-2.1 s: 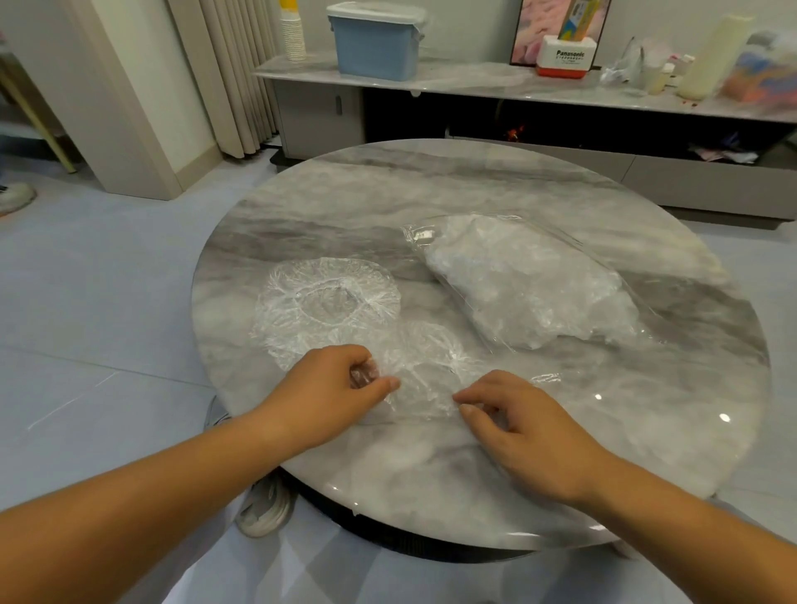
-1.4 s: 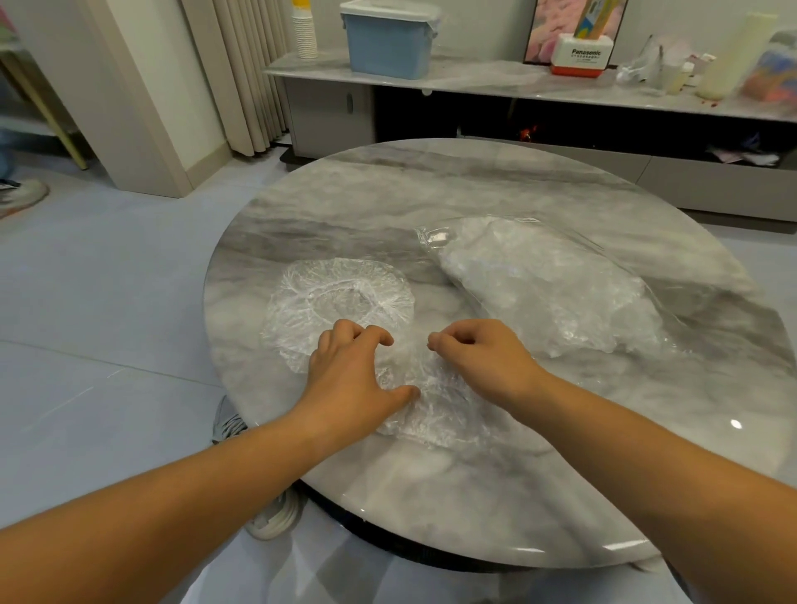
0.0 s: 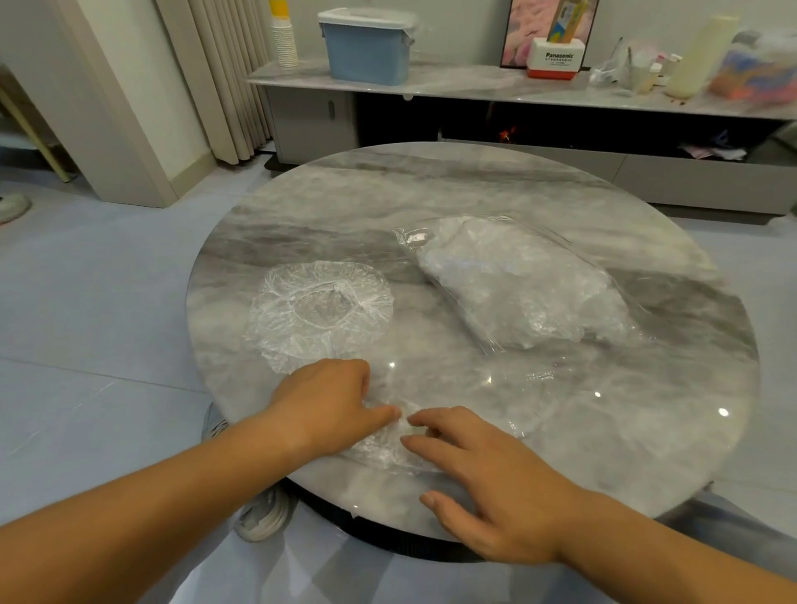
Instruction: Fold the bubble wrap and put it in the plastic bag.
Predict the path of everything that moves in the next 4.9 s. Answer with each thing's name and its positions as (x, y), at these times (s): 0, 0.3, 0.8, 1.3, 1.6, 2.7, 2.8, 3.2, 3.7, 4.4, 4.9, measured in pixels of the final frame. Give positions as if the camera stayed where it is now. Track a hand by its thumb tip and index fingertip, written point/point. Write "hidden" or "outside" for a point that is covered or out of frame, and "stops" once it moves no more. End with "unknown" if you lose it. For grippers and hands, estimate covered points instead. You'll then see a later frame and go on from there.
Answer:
clear plastic elastic cover: (396, 438) (390, 432) (378, 433) (387, 428) (431, 443) (432, 439) (435, 411) (457, 386) (455, 414) (466, 366) (598, 331)
left hand: (401, 405)/(359, 397) (397, 386)/(361, 399) (384, 388)/(352, 403) (393, 366)/(384, 409) (393, 408)/(420, 417) (450, 423)/(431, 415) (446, 396)/(430, 393) (461, 382)/(466, 364) (442, 401)/(476, 406) (469, 369)/(474, 326) (590, 310)/(571, 293)
right hand: (426, 494)/(405, 442) (415, 480)/(402, 453) (416, 498)/(404, 462) (420, 503)/(411, 482) (454, 505)/(433, 469) (467, 519)/(442, 471) (467, 488)/(446, 444) (511, 344)/(470, 365) (517, 377)/(480, 376) (540, 343)/(489, 371) (704, 288)/(638, 335)

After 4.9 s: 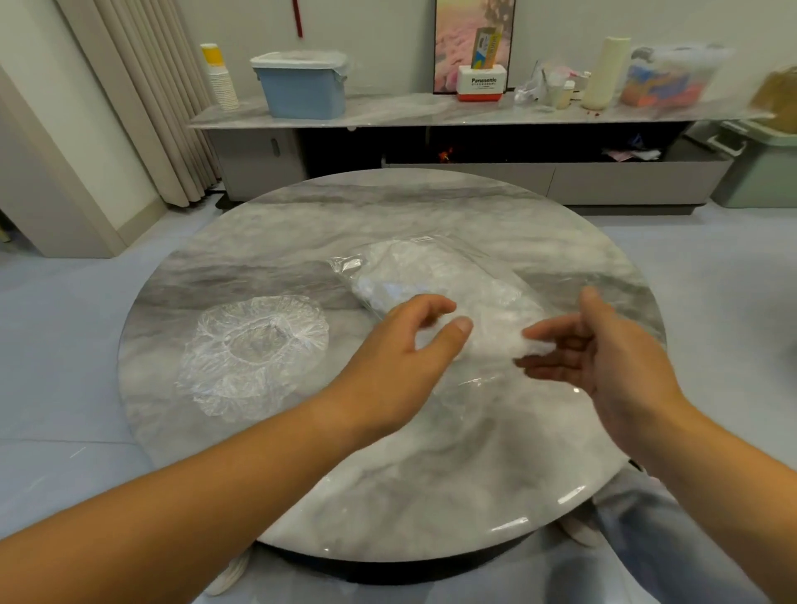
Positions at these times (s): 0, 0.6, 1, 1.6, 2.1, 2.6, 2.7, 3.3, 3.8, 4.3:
clear plastic elastic cover: (255, 352) (255, 352) (255, 352) (255, 352) (255, 352) (255, 352) (251, 343) (280, 352) (338, 403) (359, 410)
clear plastic bag of covers: (442, 295) (437, 301) (416, 301) stops
left hand: (472, 321)/(464, 306) (476, 381)/(433, 321) (465, 394)/(437, 330) (435, 398)/(422, 342) (434, 408)/(445, 362) (292, 386)/(285, 403) (284, 390)/(266, 422) (291, 421)/(293, 407) (346, 501)/(365, 445) (336, 443)/(333, 431)
right hand: (577, 289)/(529, 337) (523, 290)/(475, 337) (473, 268)/(411, 329) (446, 273)/(411, 310) (478, 298)/(456, 328) (324, 409)/(321, 406) (322, 426)/(322, 408) (380, 402)/(377, 387) (392, 491)/(372, 473) (399, 436)/(380, 434)

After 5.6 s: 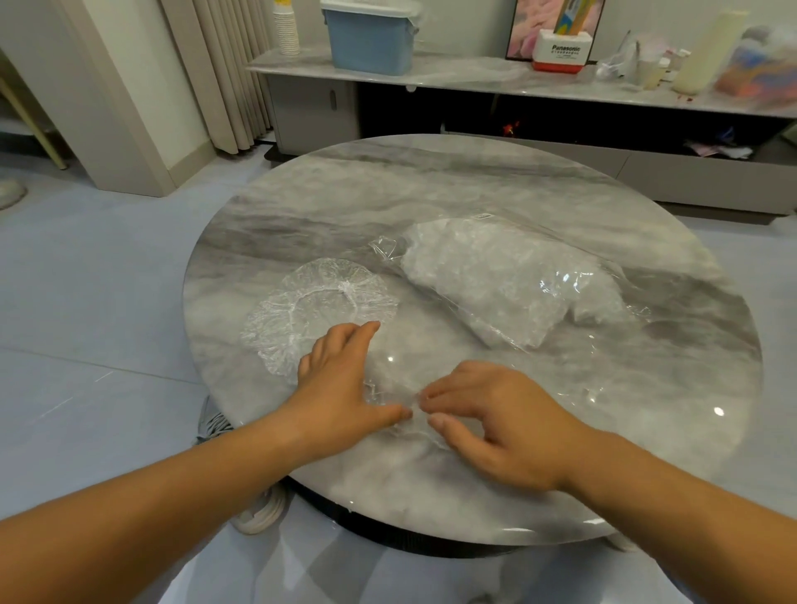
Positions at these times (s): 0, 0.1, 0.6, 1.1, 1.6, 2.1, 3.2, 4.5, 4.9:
clear plastic elastic cover: (405, 389) (404, 398) (413, 414) (398, 399) (458, 406) (468, 400) (463, 383) (564, 341) (685, 299)
left hand: (416, 408)/(381, 312) (422, 439)/(394, 323) (392, 390)/(355, 396) (392, 384)/(371, 385) (430, 398)/(426, 394) (414, 401)/(432, 385) (452, 399)/(465, 378) (538, 329)/(535, 293) (659, 300)/(617, 287)
right hand: (433, 410)/(425, 418) (433, 434)/(433, 445) (435, 468)/(425, 453) (412, 470)/(404, 453) (435, 499)/(418, 461) (450, 485)/(434, 449) (522, 356)/(469, 375) (626, 306)/(560, 345) (749, 283)/(648, 319)

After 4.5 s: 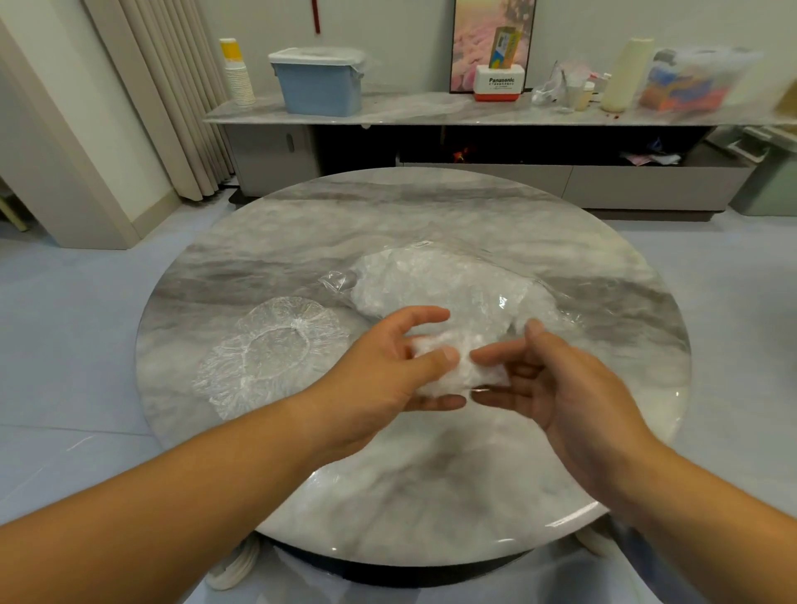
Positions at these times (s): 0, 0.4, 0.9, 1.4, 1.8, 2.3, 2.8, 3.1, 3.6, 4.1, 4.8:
clear plastic elastic cover: (458, 361) (566, 312) hidden hidden hidden hidden hidden hidden hidden hidden hidden
clear plastic elastic cover: (271, 354) (271, 354) (271, 354) (271, 354) (271, 354) (271, 354) (277, 343) (299, 357) (310, 364) (333, 389) (335, 398)
clear plastic bag of covers: (448, 289) (448, 289) (445, 295) (451, 302) (474, 301) (465, 291) (473, 300) stops
left hand: (456, 349)/(455, 316) (564, 311)/(537, 300) (553, 350)/(535, 288) (538, 379)/(531, 311) (527, 371)/(512, 307) (531, 337)/(532, 291) (322, 400)/(308, 359) (326, 460)/(336, 403) (305, 452)/(327, 401) (320, 465)/(321, 424) (322, 412)/(288, 368)
right hand: (527, 320)/(476, 362) (648, 286)/(571, 327) (630, 258)/(534, 278) (616, 258)/(533, 277) (633, 283)/(559, 299) (629, 274)/(569, 289) (374, 386)/(363, 383) (342, 458)/(342, 446) (321, 449)/(324, 421) (376, 434)/(355, 432) (341, 377)/(341, 367)

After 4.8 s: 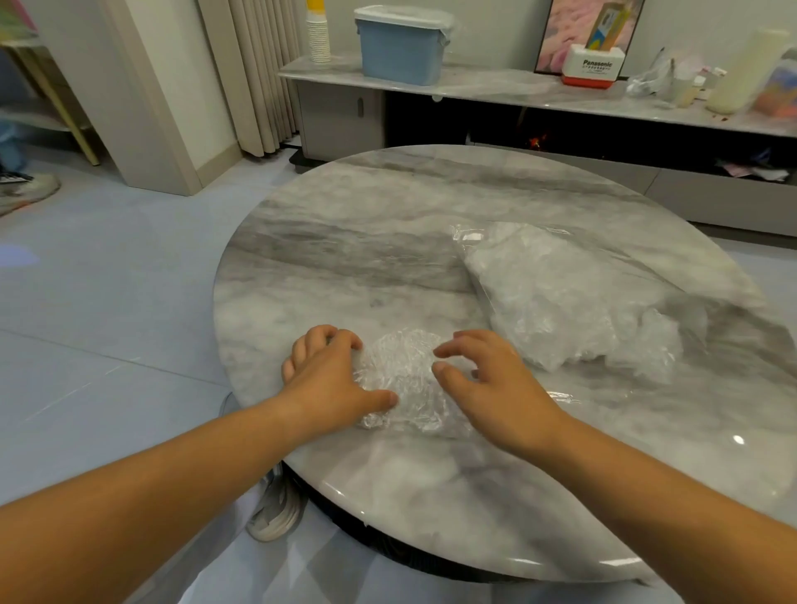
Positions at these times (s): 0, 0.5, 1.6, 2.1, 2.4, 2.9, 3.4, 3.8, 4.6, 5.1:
clear plastic elastic cover: (406, 380) (413, 388) (379, 416) (387, 410) (398, 407) (436, 413) (445, 416) (440, 428) (474, 381) (493, 407)
left hand: (401, 393)/(365, 342) (403, 398)/(365, 331) (388, 396)/(361, 353) (377, 384)/(334, 389) (393, 377)/(370, 378) (424, 398)/(413, 397) (397, 407)/(436, 383) (440, 406)/(422, 379) (468, 390)/(485, 377) (477, 382)/(515, 402)
right hand: (433, 362)/(427, 351) (415, 326)/(426, 344) (407, 453)/(390, 402) (413, 466)/(400, 431) (416, 470)/(403, 438) (427, 479)/(417, 446) (437, 480)/(422, 443) (446, 504)/(434, 469) (537, 345)/(489, 357) (528, 395)/(487, 377)

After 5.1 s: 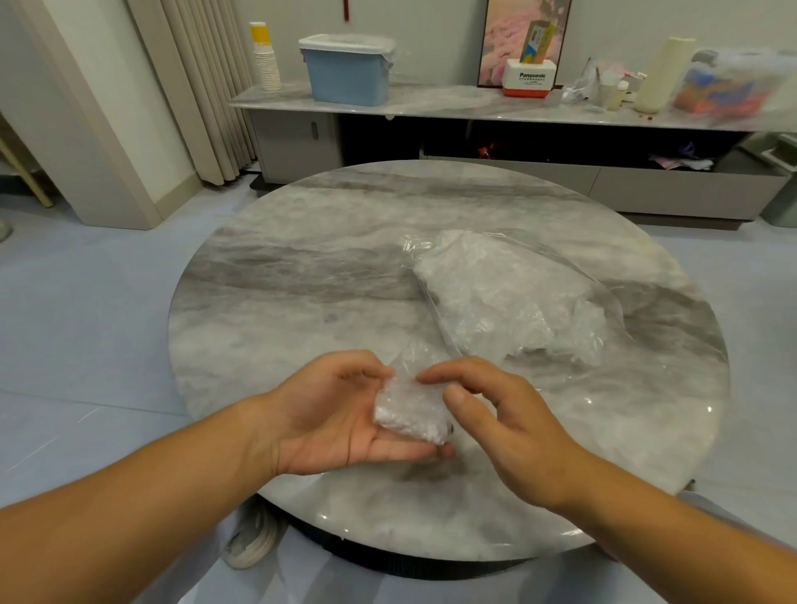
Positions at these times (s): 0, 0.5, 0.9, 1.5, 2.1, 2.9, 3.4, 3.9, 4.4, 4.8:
clear plastic elastic cover: (412, 401) (409, 384) (480, 351) (593, 316) hidden hidden hidden hidden hidden hidden
clear plastic bag of covers: (508, 298) (508, 298) (508, 298) (508, 292) (481, 295) (494, 305) (491, 305) (482, 304) stops
left hand: (408, 381)/(450, 397) (415, 384)/(427, 370) (482, 342)/(485, 314) (581, 345)/(551, 294) (559, 367)/(538, 302) (539, 419)/(537, 348) (533, 419)/(521, 341) (512, 443)/(514, 362) (516, 431)/(496, 379) (509, 445)/(503, 386)
right hand: (448, 387)/(417, 376) (458, 392)/(436, 350) (558, 327)/(496, 353) (684, 295)/(597, 330) (616, 247)/(529, 283) (595, 378)/(592, 379) (561, 418)/(533, 389) (568, 418)/(535, 396) (558, 418)/(540, 415) (569, 412)/(530, 385)

